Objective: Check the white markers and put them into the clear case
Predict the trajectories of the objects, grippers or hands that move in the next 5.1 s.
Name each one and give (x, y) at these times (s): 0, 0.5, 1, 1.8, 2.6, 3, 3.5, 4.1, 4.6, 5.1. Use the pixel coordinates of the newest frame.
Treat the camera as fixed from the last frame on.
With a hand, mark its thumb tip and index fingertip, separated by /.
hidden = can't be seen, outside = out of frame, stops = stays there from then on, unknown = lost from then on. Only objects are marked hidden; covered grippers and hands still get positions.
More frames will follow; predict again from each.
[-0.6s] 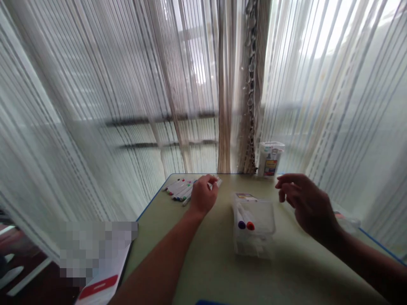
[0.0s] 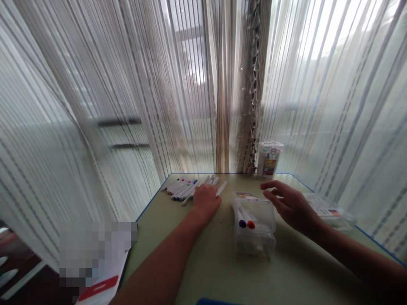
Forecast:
white marker with teal cap: (220, 191) (239, 180) (247, 183) (248, 184) (249, 187) (249, 189) (249, 188) (249, 188) (250, 187) (252, 185)
left hand: (218, 197)/(220, 195) (227, 185)/(231, 182) (232, 187)/(232, 182) (231, 186)/(231, 183) (235, 188)/(231, 189) (236, 189)/(231, 190) (233, 188)/(232, 189) (236, 189)/(232, 189) (236, 189)/(232, 189) (234, 187)/(234, 186)
right hand: (264, 192)/(261, 190) (265, 188)/(261, 181) (268, 185)/(263, 183) (267, 183)/(265, 184) (262, 190)/(262, 190) (260, 193)/(262, 192) (262, 191)/(262, 192) (262, 191)/(261, 191) (261, 193)/(260, 190) (264, 189)/(263, 189)

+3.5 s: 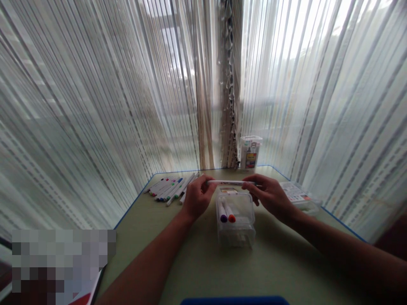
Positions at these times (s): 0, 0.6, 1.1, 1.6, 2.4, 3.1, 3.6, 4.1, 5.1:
right hand: (242, 184)/(243, 185) (241, 185)/(241, 184) (241, 186)/(241, 184) (244, 182)/(243, 182) (242, 185)/(240, 184) (242, 186)/(239, 183) (245, 179)/(242, 176) (247, 178)/(246, 176) (242, 184)/(245, 186)

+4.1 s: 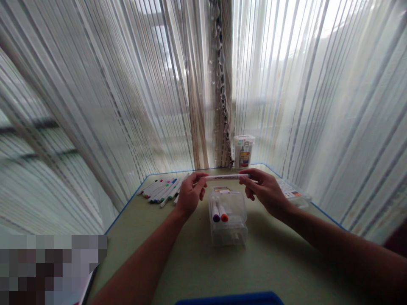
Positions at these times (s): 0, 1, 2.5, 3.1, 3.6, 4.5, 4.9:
left hand: (208, 178)/(208, 178) (215, 186)/(209, 186) (211, 180)/(212, 182) (214, 183)/(212, 181) (213, 182)/(211, 183) (215, 184)/(211, 184) (210, 180)/(212, 181)
right hand: (239, 178)/(239, 175) (235, 184)/(238, 185) (237, 182)/(235, 182) (237, 182)/(235, 183) (237, 180)/(235, 183) (235, 183)/(234, 183) (241, 175)/(237, 179)

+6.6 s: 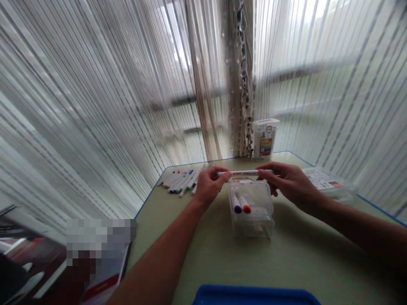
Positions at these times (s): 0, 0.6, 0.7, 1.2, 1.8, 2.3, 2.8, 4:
left hand: (233, 173)/(230, 174) (233, 173)/(230, 173) (232, 173)/(230, 173) (233, 173)/(230, 174) (230, 173)/(230, 174) (234, 175)/(230, 174) (233, 173)/(229, 173) (222, 169)/(229, 169)
right hand: (257, 172)/(255, 174) (257, 171)/(256, 174) (257, 171)/(256, 174) (257, 171)/(255, 174) (259, 169)/(257, 175) (254, 175)/(255, 173) (255, 176)/(255, 172) (266, 162)/(261, 168)

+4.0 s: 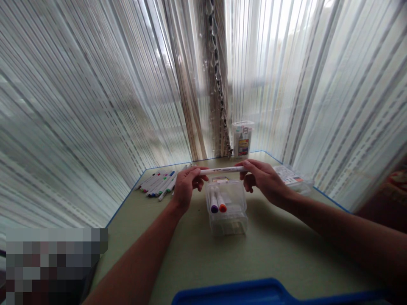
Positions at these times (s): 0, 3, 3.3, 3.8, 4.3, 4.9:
white marker with teal cap: (221, 170) (202, 165) (214, 161) (223, 169) (221, 169) (222, 172)
left hand: (201, 170)/(208, 170) (182, 167)/(191, 165) (190, 163)/(197, 163) (213, 171)/(208, 171) (211, 170)/(208, 171) (214, 173)/(213, 175)

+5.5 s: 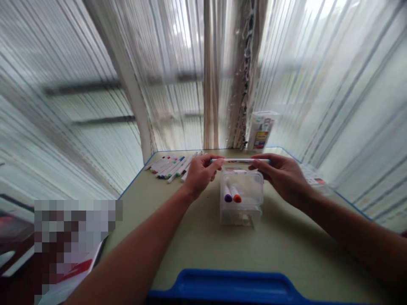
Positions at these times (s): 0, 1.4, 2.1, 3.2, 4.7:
white marker with teal cap: (239, 160) (244, 153) (243, 152) (242, 155) (244, 159)
left hand: (230, 160)/(230, 162) (217, 153)/(225, 151) (216, 155)/(221, 149) (231, 157)/(223, 155) (232, 158)/(225, 159)
right hand: (259, 161)/(256, 160) (273, 150)/(266, 153) (271, 155)/(266, 151) (265, 157)/(264, 155) (264, 158)/(263, 160)

